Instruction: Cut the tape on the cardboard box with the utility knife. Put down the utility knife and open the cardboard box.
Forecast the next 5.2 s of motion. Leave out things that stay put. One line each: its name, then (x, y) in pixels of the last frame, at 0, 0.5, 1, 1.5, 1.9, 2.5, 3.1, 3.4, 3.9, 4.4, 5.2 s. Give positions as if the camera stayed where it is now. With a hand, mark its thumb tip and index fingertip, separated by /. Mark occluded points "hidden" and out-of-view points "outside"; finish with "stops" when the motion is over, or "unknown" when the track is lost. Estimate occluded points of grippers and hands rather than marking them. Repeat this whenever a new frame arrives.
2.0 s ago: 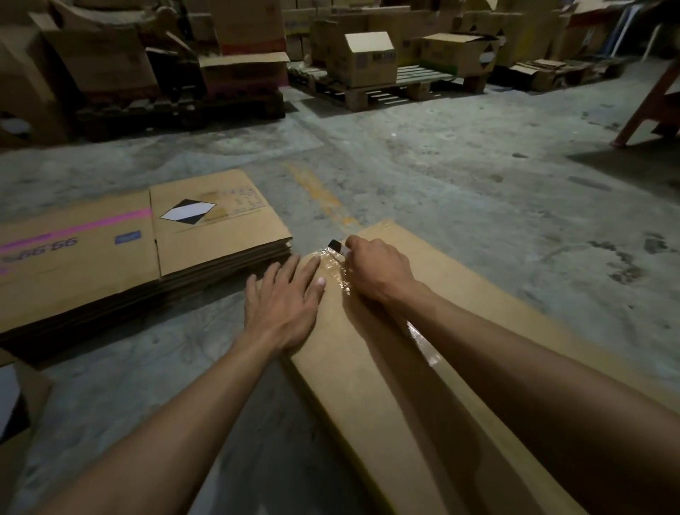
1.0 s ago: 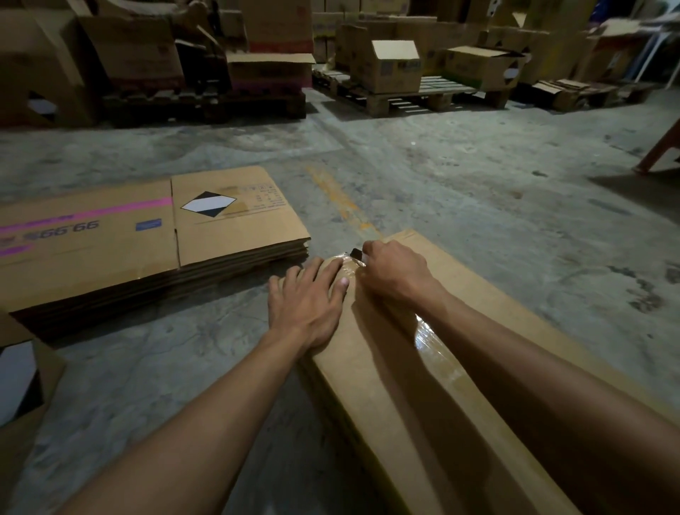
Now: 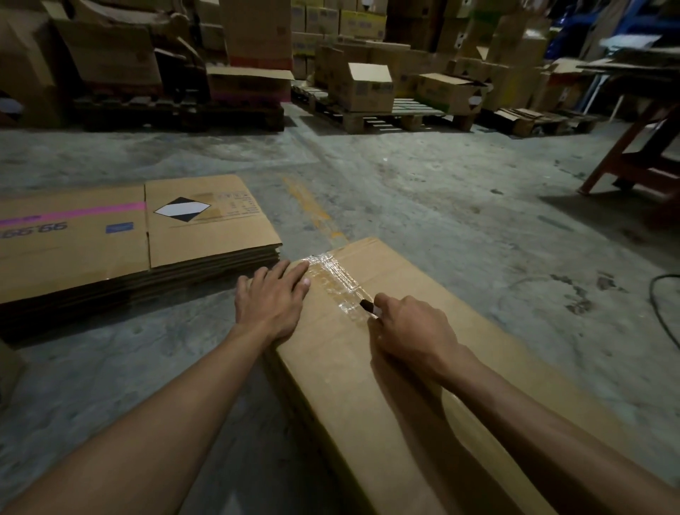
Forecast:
utility knife with white handle: (375, 310) (381, 313) (417, 331) (446, 359) (438, 333) (485, 410) (510, 425) (497, 379) (322, 490) (327, 498) (327, 498)
cardboard box with yellow stripe: (420, 377) (412, 369) (407, 346) (411, 349) (408, 328) (413, 328) (419, 330) (412, 306) (406, 302) (406, 299) (415, 297)
left hand: (306, 276)/(305, 257) (349, 315)/(334, 291) (340, 274)/(334, 263) (355, 299)/(338, 282) (394, 310)/(373, 286) (394, 307)/(376, 284) (426, 329)/(417, 308) (428, 339)/(426, 309) (397, 329)/(403, 306) (449, 360)/(405, 308) (460, 362)/(443, 309)
right hand: (377, 312)/(379, 308) (386, 318)/(386, 309) (421, 338)/(421, 335) (449, 360)/(452, 365) (445, 339)/(443, 341) (480, 420)/(484, 406) (511, 428)/(506, 433) (502, 384)/(496, 370) (332, 491)/(328, 482) (491, 374)/(496, 357) (548, 291)/(544, 277)

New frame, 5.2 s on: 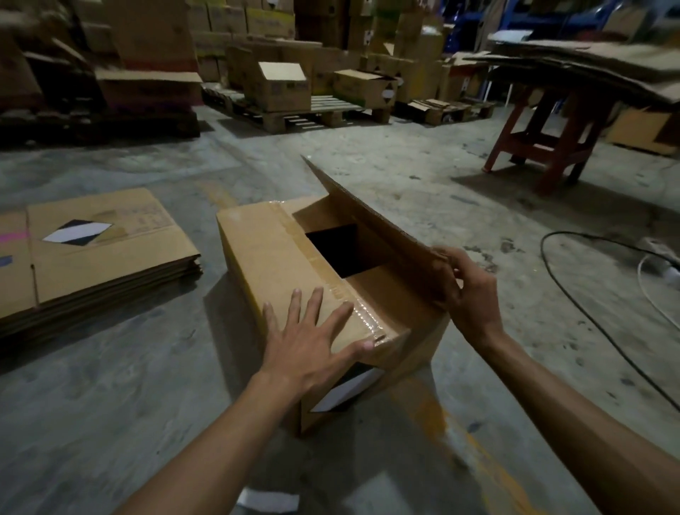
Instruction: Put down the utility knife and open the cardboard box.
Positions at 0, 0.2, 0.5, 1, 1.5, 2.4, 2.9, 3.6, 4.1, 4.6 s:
cardboard box with yellow stripe: (329, 287) (334, 284) (365, 265) (369, 226) (311, 241) (287, 260) (335, 250) (336, 258) (316, 250) (335, 251)
left hand: (368, 339)/(352, 294) (375, 314)/(361, 289) (393, 231)/(374, 232) (322, 135)/(345, 176) (146, 240)/(171, 257) (124, 296)/(146, 307) (167, 273)/(202, 270) (333, 380)/(332, 331) (185, 182)/(214, 205) (202, 223)/(216, 235)
right hand: (436, 261)/(433, 249) (437, 271)/(429, 276) (480, 203)/(463, 226) (457, 139)/(460, 133) (251, 198)/(269, 154) (369, 257)/(367, 268) (467, 240)/(473, 262) (247, 276)/(272, 194) (385, 251)/(340, 232) (327, 252)/(296, 224)

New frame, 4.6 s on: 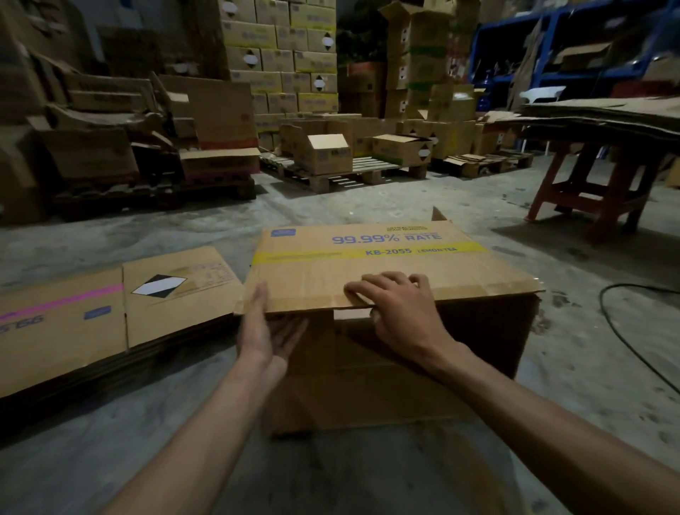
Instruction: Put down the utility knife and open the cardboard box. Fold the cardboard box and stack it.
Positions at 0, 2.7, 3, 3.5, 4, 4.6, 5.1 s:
cardboard box with yellow stripe: (382, 308) (398, 301) (404, 302) (394, 342) (406, 339) (415, 331) (400, 324)
left hand: (271, 284)/(281, 293) (274, 284)/(290, 287) (304, 288)/(299, 293) (319, 332)/(309, 331) (328, 349)/(344, 384) (352, 294)/(348, 328) (306, 266)/(290, 293)
right hand: (375, 309)/(348, 283) (502, 311)/(491, 306) (529, 290)/(533, 310) (445, 368)/(456, 350) (367, 413)/(380, 381) (437, 410)/(409, 370) (498, 413)/(455, 370)

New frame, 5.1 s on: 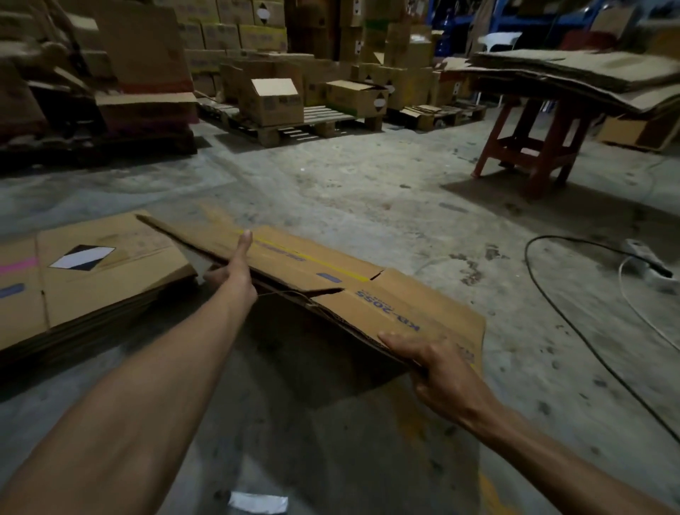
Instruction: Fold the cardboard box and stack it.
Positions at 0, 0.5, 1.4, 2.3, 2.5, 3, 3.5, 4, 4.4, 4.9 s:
cardboard box with yellow stripe: (335, 289) (244, 234) (219, 344) (231, 343) (225, 345) (216, 357) (134, 308) outside outside outside
left hand: (241, 233)/(230, 260) (162, 228)/(126, 232) (220, 395)/(227, 439) (185, 367)/(177, 341) (177, 364)/(171, 341) (53, 402)/(21, 443) outside outside outside outside
right hand: (412, 366)/(378, 330) (377, 332)/(346, 299) (346, 366)/(333, 353) (272, 336)/(275, 309) (269, 342)/(276, 312) (279, 440)/(251, 371) (244, 375)/(205, 335) (5, 310)/outside outside outside

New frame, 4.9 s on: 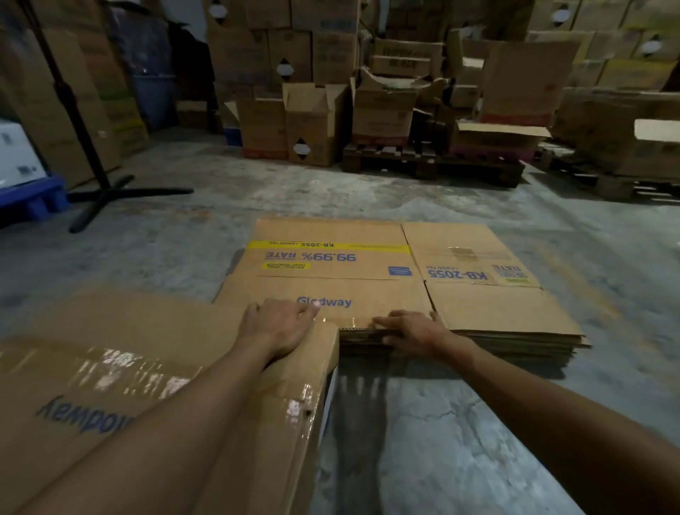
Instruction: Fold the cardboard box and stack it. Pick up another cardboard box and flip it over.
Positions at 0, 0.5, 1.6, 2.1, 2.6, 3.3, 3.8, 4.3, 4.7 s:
cardboard box with yellow stripe: (393, 274) (407, 279) stops
cardboard box with orange stripe: (159, 398) (124, 436) (138, 494) (376, 407) outside outside outside outside outside
left hand: (317, 299)/(308, 306) (319, 359)/(305, 335) (320, 403)/(276, 333) outside/(582, 438) (561, 319)/(484, 334) outside/(641, 502) outside/(663, 490) (504, 487)/(479, 444) (316, 407)/(278, 396)
right hand: (383, 336)/(373, 311) (353, 351)/(353, 386) (388, 367)/(372, 396) (617, 359)/(632, 279) outside outside outside (667, 499)/(647, 459) outside/(544, 442)

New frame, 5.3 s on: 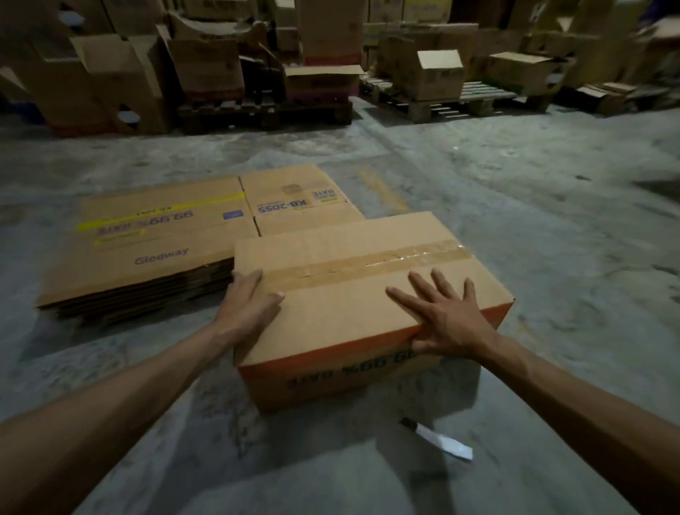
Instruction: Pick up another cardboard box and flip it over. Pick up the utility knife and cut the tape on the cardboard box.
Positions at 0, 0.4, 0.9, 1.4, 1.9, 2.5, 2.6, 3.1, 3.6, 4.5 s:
utility knife with white handle: (438, 440) (430, 432) (365, 363) (365, 308) (482, 286) (463, 355) (464, 354) (466, 348) (480, 353) (501, 359)
cardboard box with orange stripe: (367, 303) (374, 296) (381, 302) (393, 299) (463, 282) (467, 283) stops
left hand: (280, 289)/(259, 269) (299, 287)/(278, 270) (262, 278)/(248, 264) (282, 252)/(271, 261) (391, 298)/(388, 303) (418, 309)/(413, 286) (421, 311)/(412, 289) (426, 308)/(413, 291) (433, 312)/(418, 290) (439, 336)/(427, 295)
right hand: (404, 342)/(391, 281) (422, 428)/(418, 394) (361, 357)/(365, 359) (358, 321)/(367, 302) (479, 292)/(481, 290) (452, 362)/(450, 365) (453, 362)/(452, 368) (444, 346)/(449, 354) (460, 348)/(464, 349) (481, 357)/(480, 356)

